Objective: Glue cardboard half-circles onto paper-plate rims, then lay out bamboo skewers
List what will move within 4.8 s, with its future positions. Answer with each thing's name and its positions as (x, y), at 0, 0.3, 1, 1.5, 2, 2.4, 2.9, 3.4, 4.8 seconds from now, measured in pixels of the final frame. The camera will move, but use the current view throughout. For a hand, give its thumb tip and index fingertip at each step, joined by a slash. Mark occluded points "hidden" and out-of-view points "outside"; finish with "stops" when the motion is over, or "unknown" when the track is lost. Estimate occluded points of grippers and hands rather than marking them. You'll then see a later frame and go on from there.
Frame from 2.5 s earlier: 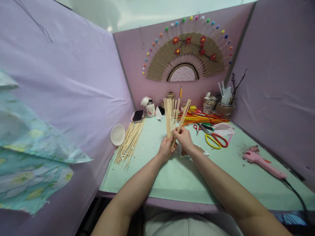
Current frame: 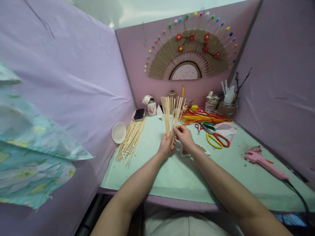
bundle of bamboo skewers: (172, 120) (172, 120) (171, 120) (173, 120) (173, 120) (174, 121) (175, 121) (176, 121) (180, 122)

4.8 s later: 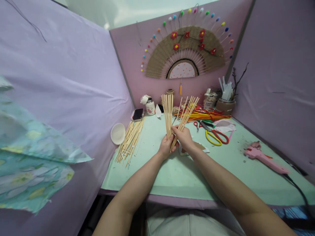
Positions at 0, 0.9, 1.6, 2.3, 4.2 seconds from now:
bundle of bamboo skewers: (178, 121) (178, 122) (179, 122) (180, 122) (186, 122)
left hand: (173, 134)/(176, 135) (173, 134)/(175, 138) (172, 133)/(174, 137) (172, 133)/(174, 138) (136, 136)/(134, 135)
right hand: (172, 127)/(173, 131) (171, 127)/(171, 129) (172, 127)/(172, 130) (171, 127)/(173, 128) (177, 123)/(181, 130)

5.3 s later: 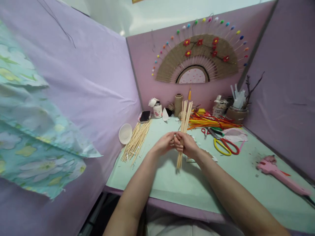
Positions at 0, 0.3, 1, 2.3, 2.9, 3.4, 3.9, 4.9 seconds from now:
bundle of bamboo skewers: (184, 131) (184, 129) (182, 126) (183, 126) (175, 124) (181, 125) (182, 129) (190, 130)
left hand: (174, 131)/(178, 136) (170, 133)/(185, 141) (186, 146)/(185, 147) (185, 148)/(186, 149) (181, 143)/(180, 142) (188, 148)/(186, 147) (190, 150)/(187, 149) (189, 143)/(187, 150)
right hand: (176, 133)/(180, 139) (175, 133)/(176, 143) (173, 137)/(172, 138) (179, 132)/(174, 128) (200, 124)/(200, 125) (181, 138)/(180, 140) (182, 138)/(182, 141) (183, 135)/(181, 137)

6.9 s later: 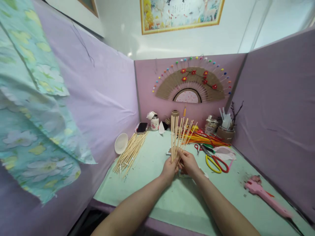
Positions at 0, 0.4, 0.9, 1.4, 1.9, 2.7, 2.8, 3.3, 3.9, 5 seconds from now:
bundle of bamboo skewers: (178, 140) (178, 140) (190, 144) (192, 145) (194, 145) (189, 146) (190, 146) (190, 146) (189, 147) (193, 145)
pair of bamboo skewers: hidden hidden hidden hidden hidden hidden hidden (137, 150) (144, 146) (161, 164)
left hand: (179, 156)/(179, 158) (179, 155)/(178, 158) (186, 165)/(185, 173) (187, 171)/(186, 175) (139, 147)/(139, 147) (140, 149)/(138, 147) (140, 149)/(138, 147) (142, 144)/(142, 146) (149, 137)/(149, 136) (164, 146)/(164, 145)
right hand: (177, 149)/(175, 156) (177, 149)/(174, 151) (179, 153)/(177, 156) (182, 151)/(180, 154) (184, 149)/(181, 153) (181, 151)/(178, 155) (181, 151)/(178, 155) (181, 151)/(178, 155) (181, 151)/(178, 156) (183, 149)/(181, 153)

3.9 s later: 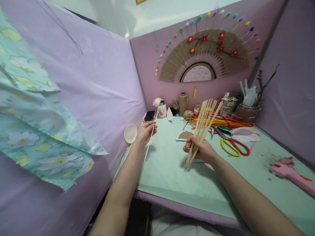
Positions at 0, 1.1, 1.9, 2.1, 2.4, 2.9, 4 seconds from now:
pair of bamboo skewers: (152, 134) (169, 151) (161, 115) (163, 123) (168, 130) (174, 134) (162, 126)
left hand: (156, 125)/(156, 123) (172, 133)/(171, 132) (164, 113)/(162, 112) (168, 129)/(166, 128) (174, 133)/(171, 132) (181, 140)/(178, 134) (164, 122)/(164, 125)

